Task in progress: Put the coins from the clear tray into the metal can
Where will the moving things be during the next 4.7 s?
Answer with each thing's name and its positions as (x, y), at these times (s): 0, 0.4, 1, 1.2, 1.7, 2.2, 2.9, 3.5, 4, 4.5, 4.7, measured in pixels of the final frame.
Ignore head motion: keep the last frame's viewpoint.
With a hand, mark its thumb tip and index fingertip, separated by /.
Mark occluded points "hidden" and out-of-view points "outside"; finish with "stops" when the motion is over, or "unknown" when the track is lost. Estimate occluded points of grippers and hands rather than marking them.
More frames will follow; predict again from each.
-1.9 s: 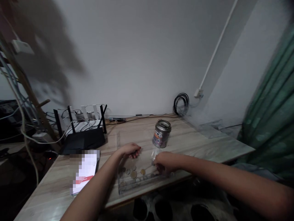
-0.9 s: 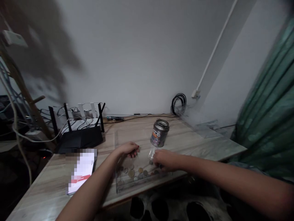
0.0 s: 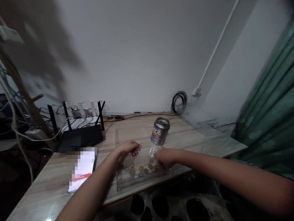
handful of coins: (135, 150) (135, 151) (134, 152) (135, 151) (135, 152) (128, 143) (132, 144) (135, 143) (136, 146) (135, 144) (135, 142)
left hand: (142, 144)/(139, 151) (143, 145)/(140, 151) (143, 143)/(139, 156) (144, 147)/(139, 154) (142, 142)/(140, 155) (132, 135)/(132, 139) (135, 139)/(136, 143) (137, 137)/(137, 141) (138, 141)/(140, 141) (138, 143)/(140, 139) (139, 140)/(139, 139)
right hand: (168, 166)/(165, 169) (162, 170)/(157, 171) (142, 149)/(141, 148) (161, 169)/(156, 167) (152, 167)/(150, 165) (135, 178)/(128, 171) (140, 179)/(138, 178) (146, 156)/(144, 152) (153, 162)/(150, 161) (164, 121)/(164, 121) (164, 120)/(163, 121)

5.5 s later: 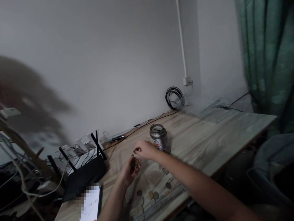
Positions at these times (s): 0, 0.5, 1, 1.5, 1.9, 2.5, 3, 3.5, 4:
left hand: (134, 155)/(140, 161) (137, 159)/(136, 158) (137, 157)/(134, 160) (134, 155)/(136, 154) (138, 165)/(139, 156) (139, 160)/(137, 153) (137, 163)/(139, 157) (140, 160)/(140, 157) (137, 156)/(135, 151)
right hand: (135, 152)/(135, 152) (157, 127)/(156, 127) (133, 155)/(136, 155) (136, 141)/(137, 143) (157, 127)/(155, 127) (137, 158)/(134, 160) (148, 131)/(144, 131) (158, 126)/(156, 126) (135, 156)/(134, 157)

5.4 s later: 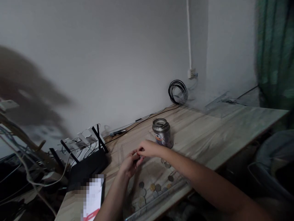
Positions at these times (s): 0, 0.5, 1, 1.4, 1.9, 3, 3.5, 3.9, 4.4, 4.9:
left hand: (141, 156)/(141, 148) (139, 151)/(142, 150) (134, 148)/(141, 149) (133, 146)/(144, 150) (132, 146)/(141, 148) (130, 145)/(138, 143) (134, 147)/(139, 146) (135, 148)/(139, 147) (141, 152)/(143, 151) (158, 178)/(158, 169)
right hand: (139, 154)/(140, 156) (154, 121)/(152, 121) (150, 124)/(147, 122) (144, 158)/(141, 157) (160, 119)/(159, 119) (155, 120)/(153, 119) (160, 120)/(159, 120) (156, 155)/(156, 155) (166, 163)/(163, 161) (167, 162)/(163, 160)

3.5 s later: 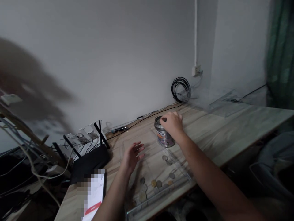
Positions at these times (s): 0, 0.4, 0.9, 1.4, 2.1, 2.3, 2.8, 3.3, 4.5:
left hand: (136, 144)/(140, 143) (137, 145)/(140, 144) (142, 148)/(145, 148) (159, 175)/(160, 166) (156, 193)/(156, 190) (155, 165)/(156, 169) (134, 147)/(134, 149) (135, 148)/(138, 148) (133, 145)/(134, 145)
right hand: (162, 118)/(162, 118) (158, 152)/(157, 152) (168, 160)/(165, 158) (168, 159)/(165, 157) (175, 165)/(170, 164) (166, 162)/(164, 162) (143, 185)/(138, 179) (143, 188)/(140, 186) (133, 162)/(130, 160)

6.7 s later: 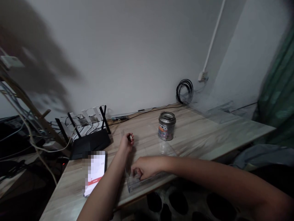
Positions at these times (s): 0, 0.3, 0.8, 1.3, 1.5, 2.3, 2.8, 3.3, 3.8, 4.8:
small bunch of mixed coins: (130, 139) (135, 141) (136, 142) (138, 144) (137, 141) (138, 143) (139, 143) (141, 143) (139, 144) (141, 141)
left hand: (131, 134)/(131, 134) (134, 135)/(136, 135) (137, 137)/(138, 139) (139, 140)/(141, 139) (139, 138)/(141, 138) (143, 139)/(142, 140) (142, 137)/(145, 139) (140, 133)/(146, 140) (142, 138)/(145, 140) (144, 139)/(144, 138)
right hand: (143, 179)/(135, 179) (142, 172)/(140, 173) (142, 154)/(142, 152) (144, 153)/(142, 152) (162, 114)/(162, 114) (142, 140)/(140, 139) (166, 113)/(166, 114) (150, 125)/(149, 125) (155, 119)/(153, 120) (143, 137)/(142, 138)

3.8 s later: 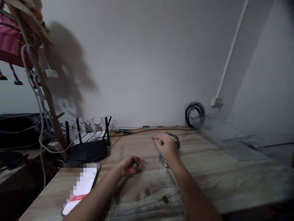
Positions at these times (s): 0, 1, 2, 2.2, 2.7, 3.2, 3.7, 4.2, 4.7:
small bunch of mixed coins: (136, 165) (138, 162) (134, 157) (137, 160) (139, 159) (138, 159) (139, 160) (141, 158) hidden
left hand: (140, 158)/(143, 161) (141, 159)/(142, 158) stops
right hand: (156, 139)/(154, 140) (141, 157)/(139, 158) (140, 156)/(141, 157) (142, 152)/(141, 154) (172, 136)/(171, 136) (143, 155)/(141, 153) (170, 134)/(168, 135) (157, 140)/(154, 137) (156, 139)/(154, 139)

